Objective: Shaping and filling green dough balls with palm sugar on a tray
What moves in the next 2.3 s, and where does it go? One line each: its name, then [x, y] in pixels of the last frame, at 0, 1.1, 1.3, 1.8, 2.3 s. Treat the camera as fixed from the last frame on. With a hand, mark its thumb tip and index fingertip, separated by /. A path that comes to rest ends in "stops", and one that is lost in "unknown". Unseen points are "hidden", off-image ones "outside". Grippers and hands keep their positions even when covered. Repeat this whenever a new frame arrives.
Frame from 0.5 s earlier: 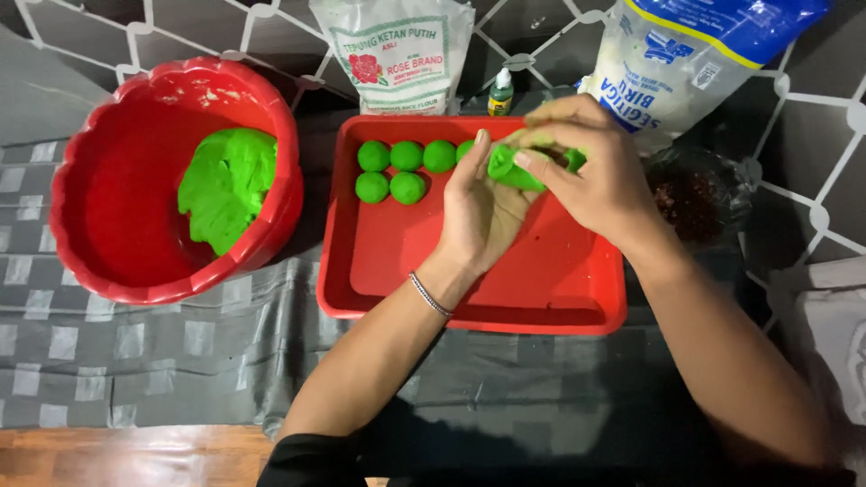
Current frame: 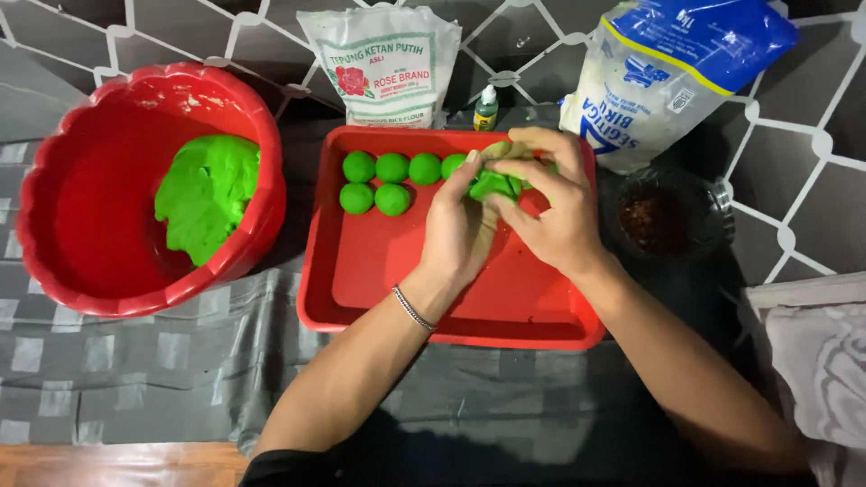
green dough piece: [495, 184] [481, 169] [486, 167] [478, 175] [477, 173]
left hand: [475, 153]/[503, 148] [429, 142]/[487, 130] [437, 139]/[496, 127] stops
right hand: [489, 192]/[492, 163] [503, 181]/[516, 139] [502, 180]/[533, 118] [510, 173]/[511, 158] [508, 171]/[508, 160]

